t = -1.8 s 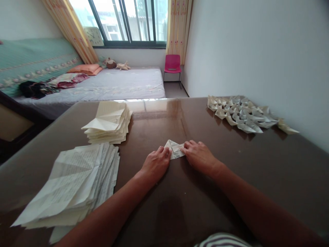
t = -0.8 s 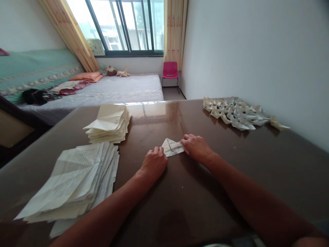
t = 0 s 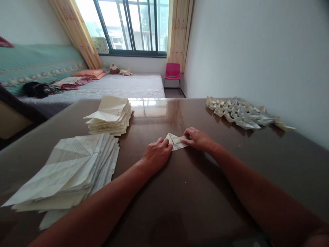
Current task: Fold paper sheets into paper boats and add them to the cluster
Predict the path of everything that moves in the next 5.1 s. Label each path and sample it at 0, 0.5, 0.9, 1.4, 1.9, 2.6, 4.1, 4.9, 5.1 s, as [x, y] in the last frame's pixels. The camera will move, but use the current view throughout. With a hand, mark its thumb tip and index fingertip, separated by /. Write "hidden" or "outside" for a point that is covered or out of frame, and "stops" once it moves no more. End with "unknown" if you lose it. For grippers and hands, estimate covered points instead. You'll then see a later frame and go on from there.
folded white paper sheet: [176, 142] [176, 141] [171, 138] [170, 130] [169, 138] [171, 142] [177, 139] [177, 142] [175, 143]
left hand: [170, 150]/[170, 149] [170, 149]/[169, 149] [173, 145]/[171, 136] [169, 136]/[167, 135] [164, 132]/[163, 132] [169, 145]/[170, 139] [171, 141]/[170, 141] [173, 146]/[174, 144] [180, 155]/[180, 150]
right hand: [183, 141]/[185, 138] [181, 137]/[183, 136] [174, 142]/[169, 130] [172, 143]/[171, 127] [179, 135]/[174, 134] [176, 140]/[171, 140] [180, 142]/[176, 133] [185, 134]/[180, 124] [179, 140]/[173, 138]

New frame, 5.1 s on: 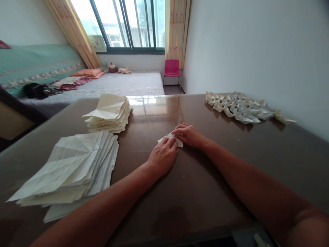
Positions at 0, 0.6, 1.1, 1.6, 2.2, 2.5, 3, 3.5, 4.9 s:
left hand: [179, 150]/[179, 145] [175, 147]/[176, 143] [169, 141]/[166, 140] [167, 142]/[164, 135] [164, 140]/[168, 137] [165, 144]/[167, 145] [164, 138]/[162, 140] [164, 137]/[160, 138] [171, 147]/[176, 140]
right hand: [177, 136]/[172, 134] [181, 141]/[173, 141] [179, 137]/[178, 129] [180, 139]/[180, 135] [182, 137]/[181, 138] [185, 142]/[182, 143] [182, 137]/[184, 140] [182, 139]/[186, 140] [182, 146]/[179, 143]

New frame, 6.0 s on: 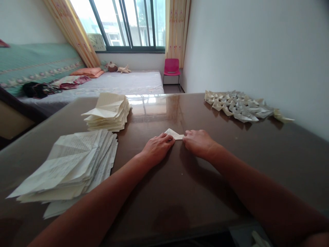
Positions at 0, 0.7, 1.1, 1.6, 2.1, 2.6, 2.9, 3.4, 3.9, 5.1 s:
folded white paper sheet: [173, 134] [172, 134] [171, 135] [167, 148] [166, 151] [165, 152] [165, 153] [170, 142] [174, 144] [172, 146]
left hand: [171, 147]/[176, 142] [169, 143]/[174, 139] [169, 143]/[167, 145] [171, 146]/[170, 139] [172, 147]/[168, 142] [171, 146]/[171, 140] [172, 146]/[170, 142] [171, 148]/[170, 148] [174, 150]/[170, 152] [170, 146]/[171, 144]
right hand: [186, 141]/[187, 144] [181, 137]/[185, 136] [181, 137]/[181, 136] [175, 142]/[175, 142] [177, 144]/[176, 140] [177, 143]/[177, 143] [178, 145]/[176, 140] [176, 144]/[177, 142] [178, 139]/[177, 139] [175, 143]/[177, 143]

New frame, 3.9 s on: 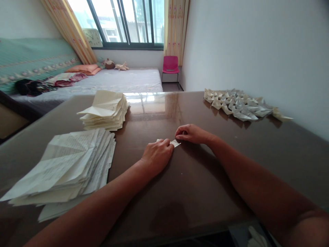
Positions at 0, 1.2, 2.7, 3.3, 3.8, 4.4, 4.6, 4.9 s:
folded white paper sheet: [173, 143] [171, 145] [160, 155] [160, 155] [160, 156] [171, 135] [174, 136] [176, 139]
left hand: [173, 150]/[169, 152] [170, 145]/[170, 143] [171, 141]/[168, 143] [168, 139]/[168, 140] [169, 140]/[168, 142] [163, 134]/[163, 135] [168, 141]/[169, 141] [170, 144]/[173, 144]
right hand: [177, 138]/[177, 138] [174, 143]/[176, 142] [173, 140]/[171, 141] [172, 141]/[175, 144] [176, 142]/[173, 146] [184, 137]/[185, 139] [185, 142]/[189, 145] [180, 138]/[184, 140]

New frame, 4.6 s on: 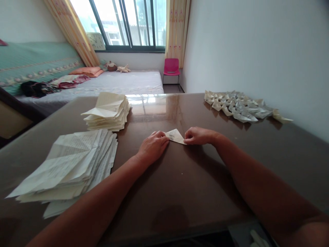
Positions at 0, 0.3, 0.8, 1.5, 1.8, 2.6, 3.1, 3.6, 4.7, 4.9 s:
folded white paper sheet: [175, 137] [176, 140] [176, 148] [174, 146] [175, 146] [177, 145] [179, 142] [180, 144] [176, 143] [174, 143]
left hand: [169, 141]/[170, 141] [171, 144]/[174, 144] [172, 144]/[172, 146] [169, 141]/[167, 130] [169, 138]/[167, 133] [166, 135]/[167, 136] [166, 136]/[166, 137] [166, 138]/[166, 139] [170, 140]/[167, 141] [169, 141]/[168, 143]
right hand: [186, 143]/[190, 145] [181, 139]/[185, 141] [173, 145]/[177, 138] [171, 138]/[170, 136] [172, 138]/[170, 135] [172, 137]/[169, 135] [173, 135]/[169, 133] [174, 137]/[169, 136] [173, 138]/[171, 140] [174, 136]/[171, 138]

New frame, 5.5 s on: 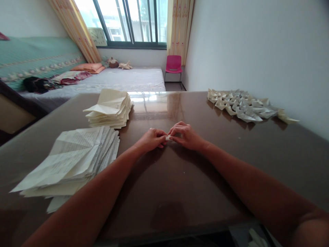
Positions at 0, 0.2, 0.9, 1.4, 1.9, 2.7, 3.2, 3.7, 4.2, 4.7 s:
folded white paper sheet: [169, 138] [170, 138] [171, 138] [177, 139] [178, 142] [186, 148] [175, 134] [173, 135] [174, 130] [171, 136]
left hand: [170, 138]/[170, 141] [170, 140]/[171, 141] [172, 135]/[168, 139] [170, 134]/[170, 134] [169, 136]/[168, 138] [171, 140]/[169, 144] [164, 134]/[163, 140] [164, 135]/[163, 141] [171, 132]/[168, 137] [168, 135]/[169, 127]
right hand: [171, 139]/[171, 139] [172, 137]/[173, 138] [173, 138]/[170, 138] [172, 135]/[173, 133] [170, 137]/[171, 137] [172, 138]/[177, 143] [175, 138]/[171, 131] [177, 139]/[169, 135] [177, 133]/[175, 131] [173, 134]/[172, 131]

